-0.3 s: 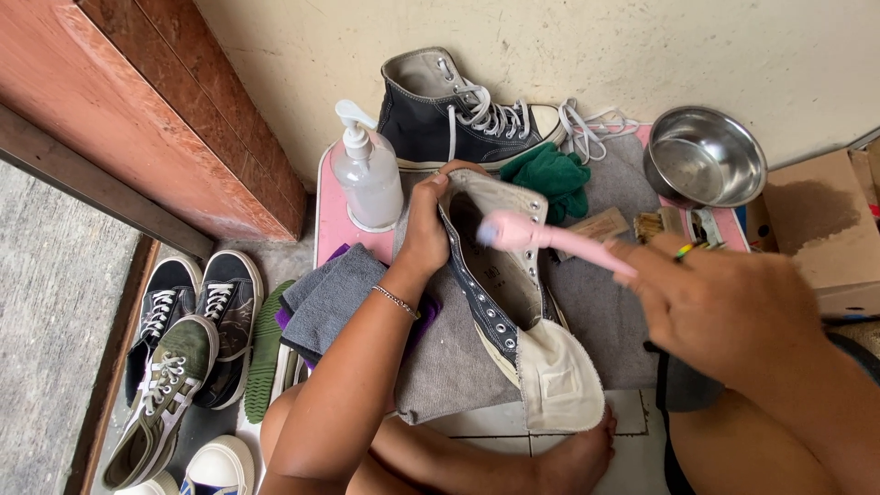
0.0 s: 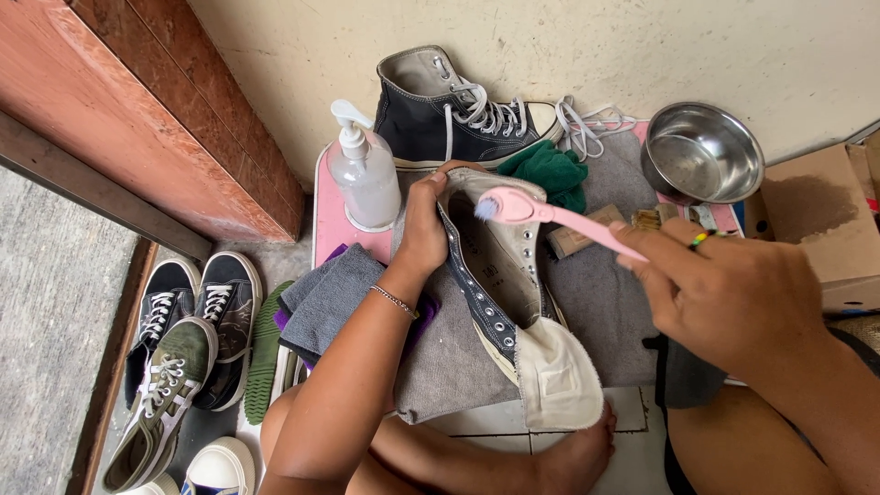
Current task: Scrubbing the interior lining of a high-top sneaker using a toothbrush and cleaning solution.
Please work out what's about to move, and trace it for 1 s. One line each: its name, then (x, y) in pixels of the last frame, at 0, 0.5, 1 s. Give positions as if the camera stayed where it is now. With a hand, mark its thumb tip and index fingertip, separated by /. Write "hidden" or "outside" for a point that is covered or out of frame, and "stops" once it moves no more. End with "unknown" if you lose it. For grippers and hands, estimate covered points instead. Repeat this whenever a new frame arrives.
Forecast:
pink toothbrush: (558, 217) (568, 284) (510, 249)
right hand: (642, 255)/(621, 234) (640, 322)/(619, 288) (572, 297)/(544, 269)

